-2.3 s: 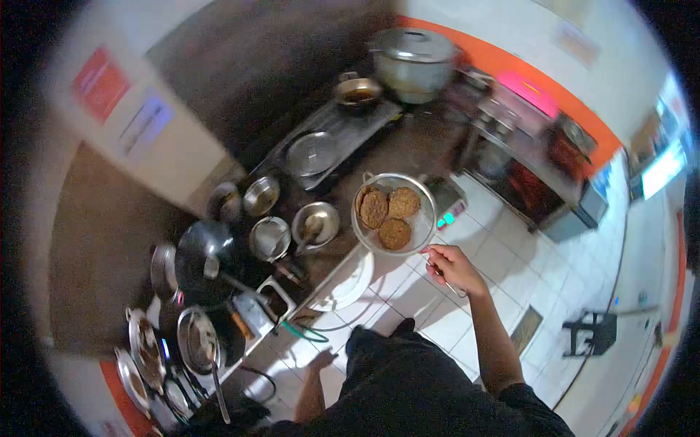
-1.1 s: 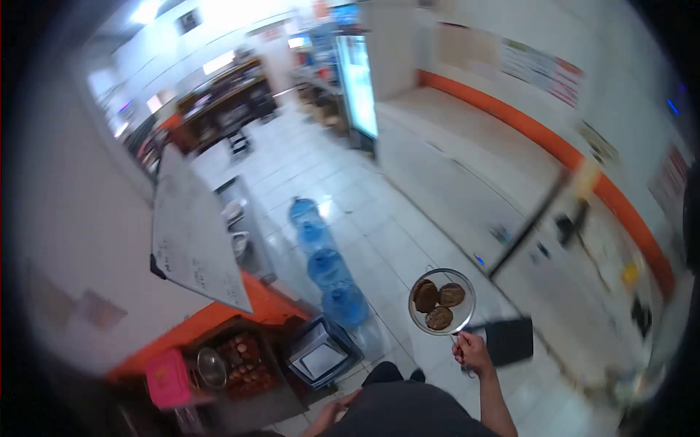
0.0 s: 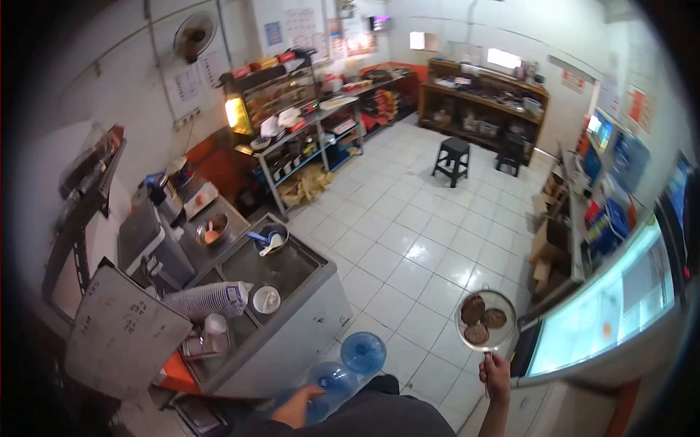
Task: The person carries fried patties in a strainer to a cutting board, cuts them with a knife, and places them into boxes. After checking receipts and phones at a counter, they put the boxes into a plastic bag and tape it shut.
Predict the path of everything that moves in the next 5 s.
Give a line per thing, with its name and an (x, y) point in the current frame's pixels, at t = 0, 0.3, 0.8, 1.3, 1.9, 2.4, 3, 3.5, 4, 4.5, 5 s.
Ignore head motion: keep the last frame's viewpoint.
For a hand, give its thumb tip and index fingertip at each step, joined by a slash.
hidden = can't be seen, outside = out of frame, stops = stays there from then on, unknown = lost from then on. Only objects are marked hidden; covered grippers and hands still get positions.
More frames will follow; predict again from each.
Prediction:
metal mesh strainer: (486, 319) (465, 207) (453, 151) (385, 107) (349, 91) (337, 94) (329, 93) (325, 92) (325, 91) stops
round fried patty: (476, 333) (462, 224) (453, 162) (387, 116) (352, 97) (339, 98) (330, 95) (326, 93) (326, 91) stops
round fried patty: (494, 318) (467, 181) (448, 126) (383, 91) (348, 81) (336, 76) (334, 65) (333, 64) (334, 62) stops
round fried patty: (474, 310) (453, 210) (446, 157) (381, 118) (347, 101) (333, 103) (324, 97) (320, 94) (320, 92) stops
left hand: (327, 392)/(322, 392) (338, 361)/(339, 361) (403, 178)/(400, 181) (367, 218)/(366, 223) (330, 133)/(328, 135) (350, 117)/(350, 122) (342, 96)/(339, 96) (334, 94)/(335, 96) stops
right hand: (487, 353)/(481, 358) (478, 230)/(476, 234) (459, 160)/(459, 164) (393, 111)/(394, 114) (355, 93)/(356, 95) (345, 94)/(345, 97) (337, 94)/(335, 96) (344, 95)/(343, 96) (353, 97)/(354, 98) (346, 103)/(348, 104) (335, 105)/(336, 107)

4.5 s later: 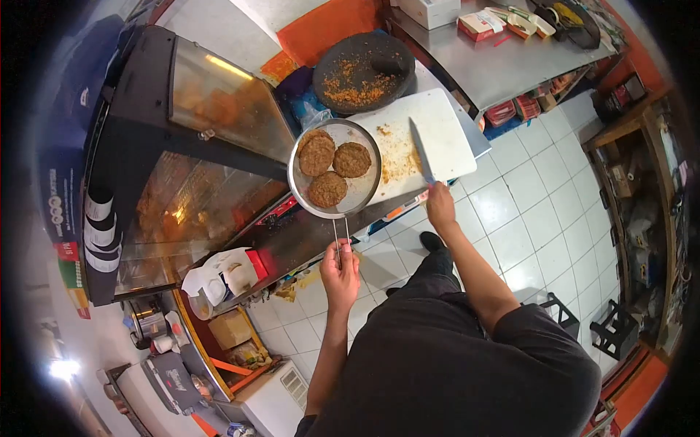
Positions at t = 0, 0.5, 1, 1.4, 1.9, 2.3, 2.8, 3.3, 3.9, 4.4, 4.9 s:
metal mesh strainer: (334, 168) (320, 194) (338, 167) (335, 174) (338, 165) (347, 151) (371, 139) (364, 136) (358, 148) (370, 150) (334, 152)
blue-handled knife: (422, 158) (378, 190) (402, 154) (374, 86) (410, 136) (384, 94) (457, 136) (445, 138) (446, 197) (452, 163) (365, 82)
round fried patty: (327, 190) (310, 217) (331, 189) (333, 194) (334, 186) (340, 169) (367, 154) (404, 178) (404, 178) (414, 138) (414, 139)
round fried patty: (351, 160) (298, 302) (356, 135) (357, 97) (343, 84) (362, 71) (370, 98) (367, 114) stops
round fried patty: (316, 155) (303, 176) (320, 157) (317, 166) (319, 158) (329, 142) (382, 122) (397, 108) (397, 108) (397, 108) hidden
left hand: (346, 243)/(350, 242) (328, 272)/(334, 269) (363, 239)/(357, 238) (369, 241)/(362, 240) (370, 230)/(364, 231) (373, 215)/(366, 215) (378, 198)/(372, 186) (374, 198)/(363, 184) (363, 205)/(355, 192) (371, 209)/(363, 197) (357, 213)/(344, 209)
right hand: (429, 184)/(432, 188) (378, 195)/(384, 195) (415, 172)/(420, 175) (393, 111)/(395, 105) (430, 142)/(433, 139) (404, 101)/(407, 115) (478, 151)/(474, 165) (462, 154)/(467, 167) (473, 195)/(482, 195) (484, 168)/(494, 171) (391, 94)/(393, 87)

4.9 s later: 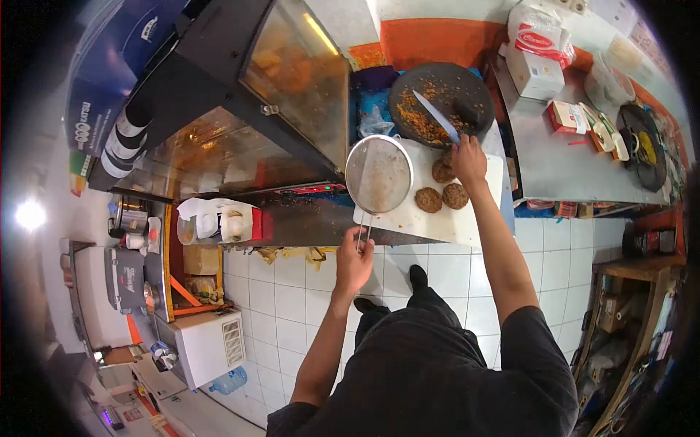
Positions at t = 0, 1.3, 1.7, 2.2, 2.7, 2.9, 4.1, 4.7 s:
metal mesh strainer: (380, 174) outside outside outside outside outside (112, 343) (106, 306)
left hand: (370, 239)/(361, 229) (356, 430)/(362, 431) outside outside outside outside (125, 349)/(126, 348) (117, 312)/(119, 312)
right hand: (457, 145)/(462, 139) (270, 351)/(266, 342) (280, 367)/(284, 358) (227, 422)/(230, 420) (215, 411)/(218, 406) (207, 401)/(212, 396) (149, 344)/(154, 342) (122, 301)/(125, 300)

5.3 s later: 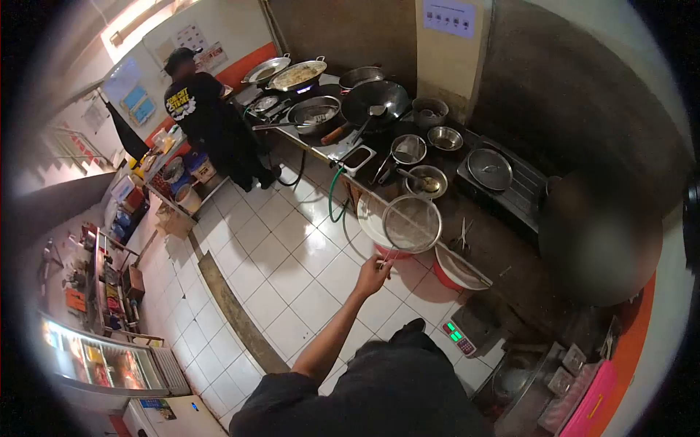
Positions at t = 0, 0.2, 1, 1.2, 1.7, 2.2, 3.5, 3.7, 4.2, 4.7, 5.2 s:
metal mesh strainer: (411, 224) (429, 174) (451, 123) (449, 130) (447, 135) hidden hidden hidden hidden hidden hidden
left hand: (391, 259)/(386, 259) (409, 212)/(405, 214) (440, 153)/(434, 155) (438, 154)/(433, 159) (432, 279)/(437, 274) (340, 375)/(339, 362) unknown
right hand: (478, 404)/(473, 408) (486, 342)/(485, 344) (374, 370)/(371, 372) (361, 373)/(357, 372) (310, 348)/(316, 351) outside unknown

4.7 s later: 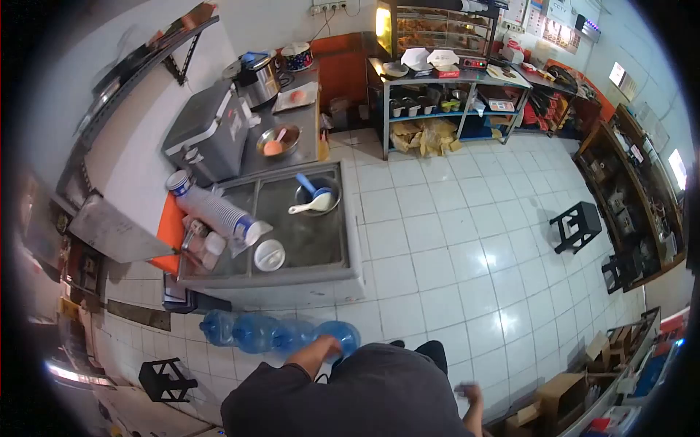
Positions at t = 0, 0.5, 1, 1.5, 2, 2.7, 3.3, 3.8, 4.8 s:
left hand: (341, 341)/(342, 341) (443, 237)/(438, 236) (432, 222)/(431, 226) (498, 96)/(496, 95) (489, 65)/(485, 65) (521, 62)/(521, 61) (537, 60)/(536, 56) (536, 61)/(535, 61) (507, 76)/(502, 73)
right hand: (462, 379)/(458, 383) (526, 308)/(523, 312) (516, 159)/(515, 161) (561, 170)/(560, 172) (550, 116)/(549, 118) (538, 69)/(536, 69) (537, 56)/(529, 56) (531, 53)/(522, 55) (513, 80)/(508, 74)

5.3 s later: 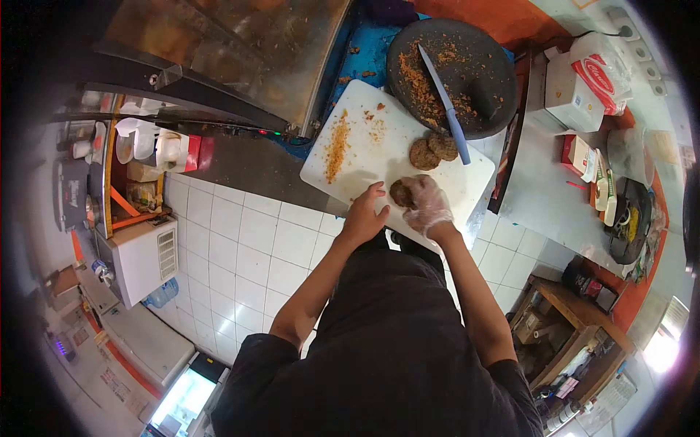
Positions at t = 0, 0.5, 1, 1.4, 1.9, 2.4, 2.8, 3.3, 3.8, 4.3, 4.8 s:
blue-handled knife: (447, 104) (447, 104) (447, 102) (408, 190) (404, 193) (402, 191) (399, 189) (414, 188) (417, 185) (456, 106) (463, 98)
left hand: (387, 205)/(382, 181) (379, 196)/(378, 169) (371, 190)/(373, 163) (381, 161)/(376, 159) (405, 161)/(397, 166) (399, 162)/(392, 167) (392, 164)/(386, 169) (409, 164)/(402, 168) (404, 158)/(401, 163) (350, 189)/(349, 180) (351, 192)/(348, 182)
right hand: (411, 203)/(408, 175) (409, 206)/(396, 176) (451, 126)/(462, 108) (416, 225)/(422, 227) (414, 227)/(419, 224) (409, 228)/(417, 227) (411, 228)/(415, 223) (426, 226)/(432, 222) (434, 215)/(441, 211) (445, 142)/(455, 123) (399, 201)/(397, 186)

